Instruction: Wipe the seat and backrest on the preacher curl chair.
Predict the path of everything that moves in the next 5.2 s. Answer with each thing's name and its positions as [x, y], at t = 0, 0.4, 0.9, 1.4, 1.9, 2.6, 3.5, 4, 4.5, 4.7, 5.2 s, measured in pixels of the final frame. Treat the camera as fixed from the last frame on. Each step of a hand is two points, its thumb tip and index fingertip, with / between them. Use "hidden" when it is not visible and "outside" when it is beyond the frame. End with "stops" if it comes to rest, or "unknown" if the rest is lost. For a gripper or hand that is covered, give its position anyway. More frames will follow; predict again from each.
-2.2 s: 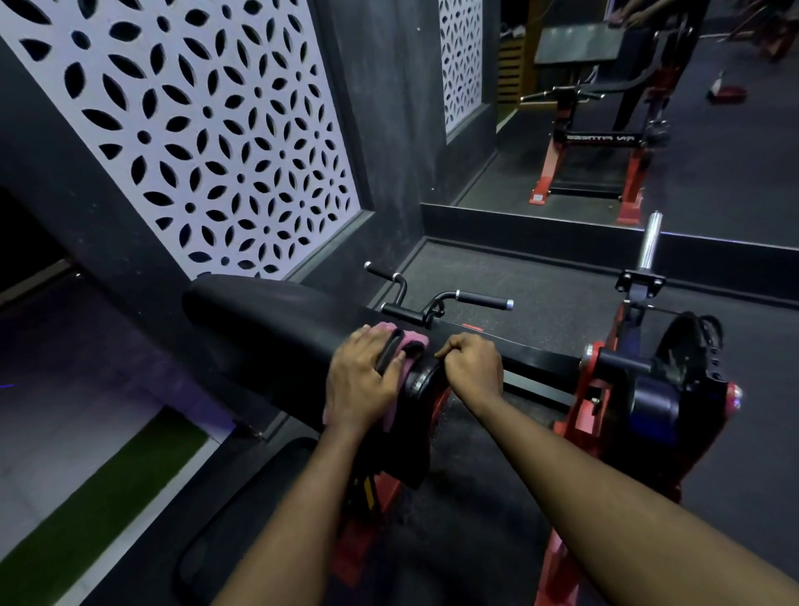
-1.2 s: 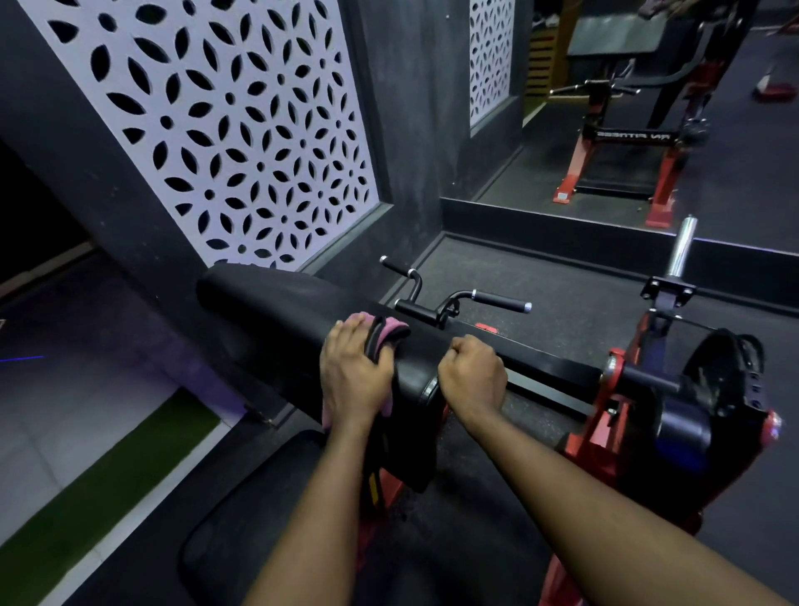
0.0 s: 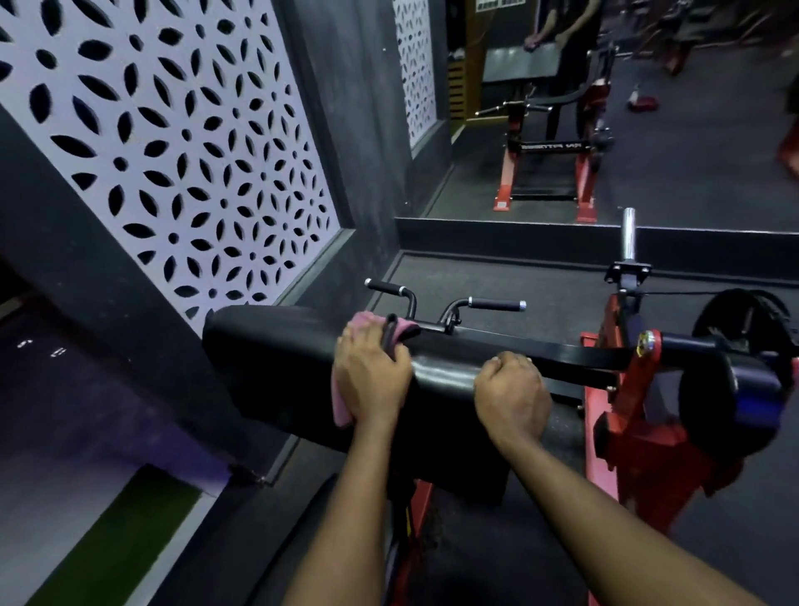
pink cleaning cloth with black trim: [380, 340] [375, 334] [363, 335] [327, 325] [319, 322] [320, 338] [269, 320] [252, 323] [234, 312] [239, 320] [226, 334]
left hand: [397, 352]/[383, 330] [378, 336]/[370, 333] [370, 342]/[362, 327] [333, 337]/[327, 322] [329, 333]/[320, 319] [319, 361]/[319, 325] [271, 338]/[268, 309] [250, 336]/[241, 309] [228, 320]/[225, 294] [253, 335]/[228, 314] [241, 335]/[206, 331]
right hand: [500, 359]/[495, 369] [500, 361]/[497, 374] [499, 361]/[498, 376] [439, 346]/[450, 357] [442, 352]/[453, 367] [400, 333]/[409, 342] [329, 321]/[347, 329] stops

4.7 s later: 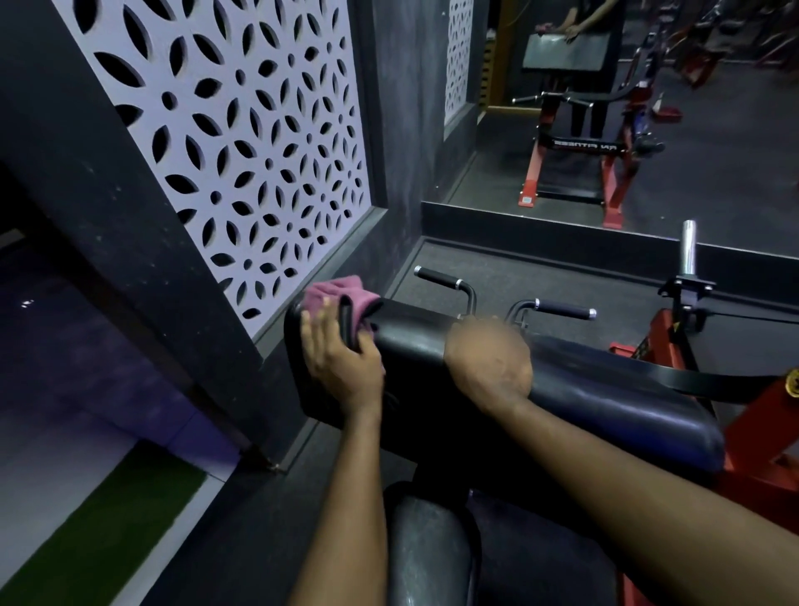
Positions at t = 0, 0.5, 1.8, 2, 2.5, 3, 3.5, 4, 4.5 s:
pink cleaning cloth with black trim: [343, 309] [328, 324] [323, 339] [356, 354] [346, 346] [332, 346] [310, 358] [302, 368] [309, 382]
left hand: [358, 329]/[330, 300] [348, 328]/[302, 318] [315, 335]/[275, 362] [370, 338]/[320, 368] [346, 337]/[298, 345] [327, 333]/[291, 337] [307, 356]/[275, 361] [301, 364]/[271, 381] [307, 380]/[278, 390]
right hand: [460, 327]/[471, 342] [456, 326]/[466, 339] [451, 323]/[457, 307] [448, 323]/[451, 300] [393, 328]/[368, 302] stops

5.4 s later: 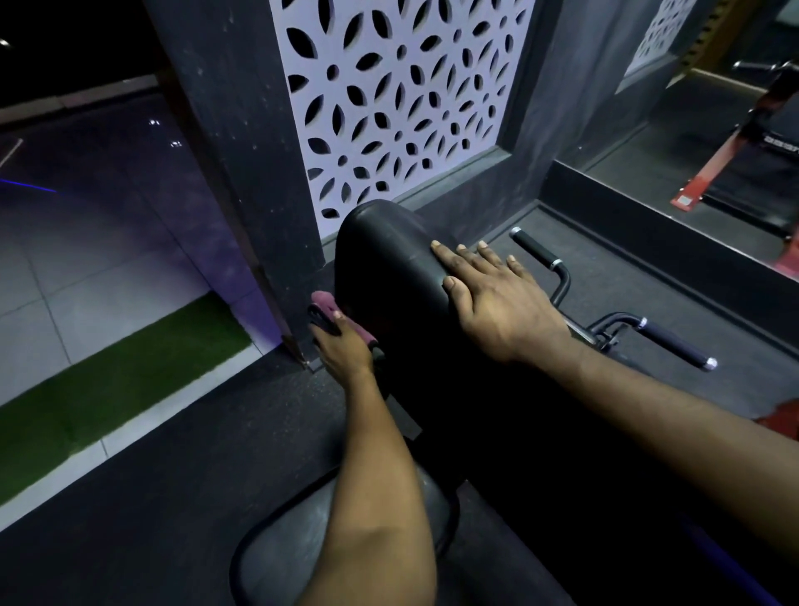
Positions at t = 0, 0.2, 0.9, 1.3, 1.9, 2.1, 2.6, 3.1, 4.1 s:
pink cleaning cloth with black trim: [340, 321] [351, 331] [371, 356] [436, 337] [405, 275] [443, 303] [395, 282] [397, 321] [385, 364]
left hand: [336, 313]/[310, 322] [351, 321]/[320, 328] [372, 351]/[343, 351] [440, 328]/[398, 325] [410, 259]/[369, 249] [453, 295]/[417, 278] [398, 272]/[363, 265] [396, 313]/[359, 318] [382, 358]/[355, 361]
right hand: [449, 277]/[440, 238] [450, 278]/[441, 238] [451, 276]/[441, 239] [498, 294]/[473, 275] [511, 298]/[482, 272] [513, 298]/[482, 271] stops

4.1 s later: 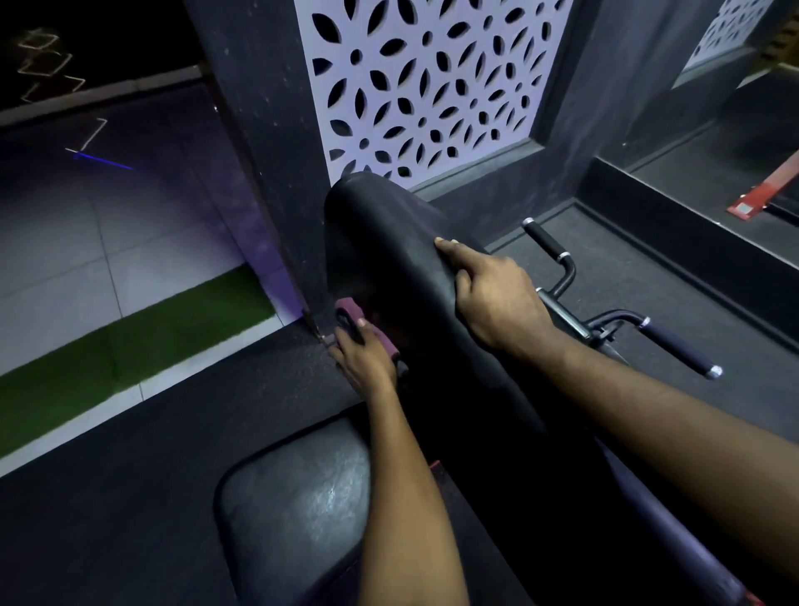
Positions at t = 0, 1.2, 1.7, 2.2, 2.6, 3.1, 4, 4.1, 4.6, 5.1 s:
pink cleaning cloth with black trim: [363, 327] [443, 346] [440, 335] [420, 326] [398, 290] [395, 328] [387, 361] [409, 397] [389, 362] [408, 316]
left hand: [359, 320]/[338, 322] [450, 333]/[408, 321] [456, 330]/[420, 309] [423, 318]/[394, 302] [402, 280]/[374, 261] [394, 322]/[367, 316] [385, 360]/[361, 358] [404, 390]/[375, 387] [385, 358]/[365, 352] [401, 301]/[378, 291]
right hand: [465, 270]/[441, 234] [503, 316]/[480, 291] [523, 324]/[486, 284] [516, 317]/[483, 281] stops

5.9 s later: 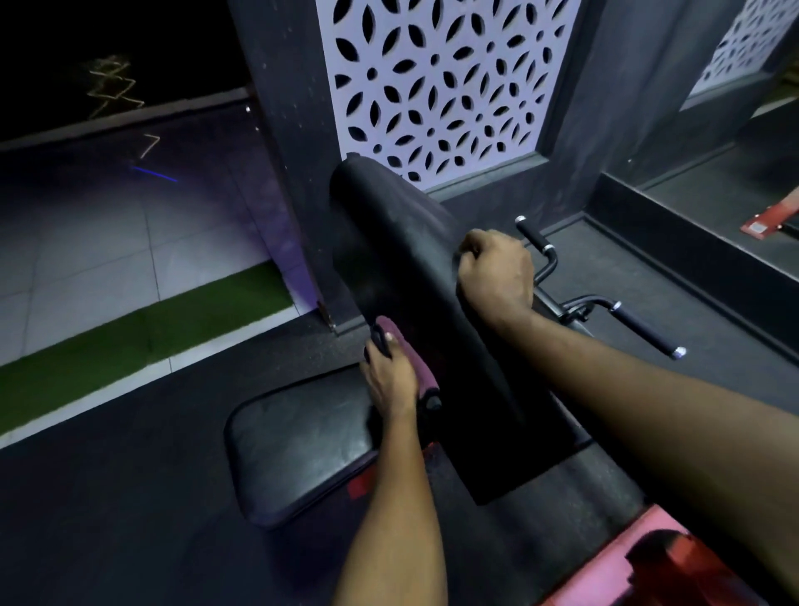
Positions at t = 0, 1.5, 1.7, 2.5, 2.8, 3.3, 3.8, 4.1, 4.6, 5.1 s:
pink cleaning cloth with black trim: [403, 354] [471, 348] [424, 290] [436, 333] [438, 364] [468, 411] [420, 354] [423, 377] [451, 430] [448, 456]
left hand: [386, 334]/[375, 334] [485, 332]/[457, 307] [429, 269]/[403, 253] [431, 328]/[398, 321] [433, 344]/[403, 342] [470, 403]/[435, 392] [416, 349]/[389, 346] [418, 360]/[395, 359] [441, 413]/[420, 406] [442, 436]/[413, 431]
right hand: [472, 259]/[461, 257] [548, 346]/[519, 306] [550, 345]/[521, 307] [545, 341]/[519, 307] stops

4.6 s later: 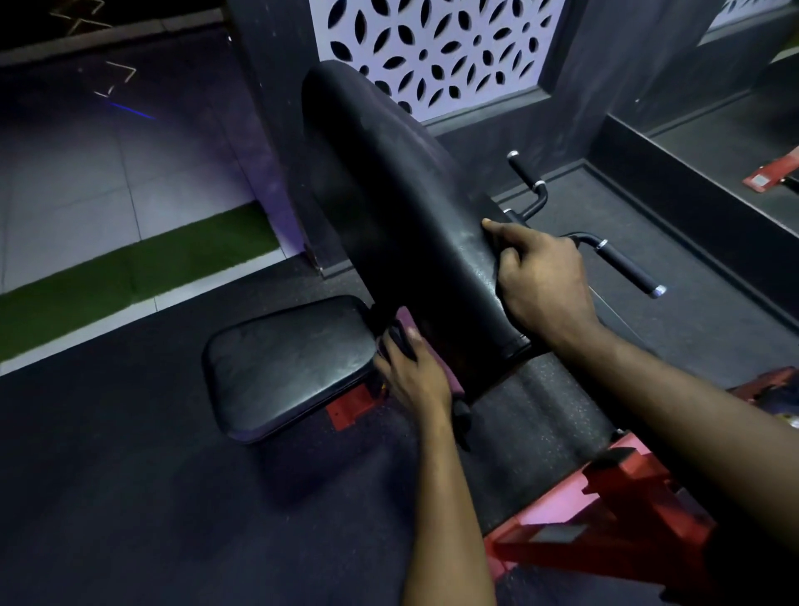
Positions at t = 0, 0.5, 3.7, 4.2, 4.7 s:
pink cleaning cloth with black trim: [419, 350] [417, 377] hidden [449, 445] [389, 474]
left hand: [410, 332]/[391, 328] [412, 356]/[385, 355] unknown
right hand: [516, 249]/[487, 217] [515, 252]/[484, 220] [488, 269]/[467, 260] [485, 288]/[474, 266] [402, 464]/[411, 432]

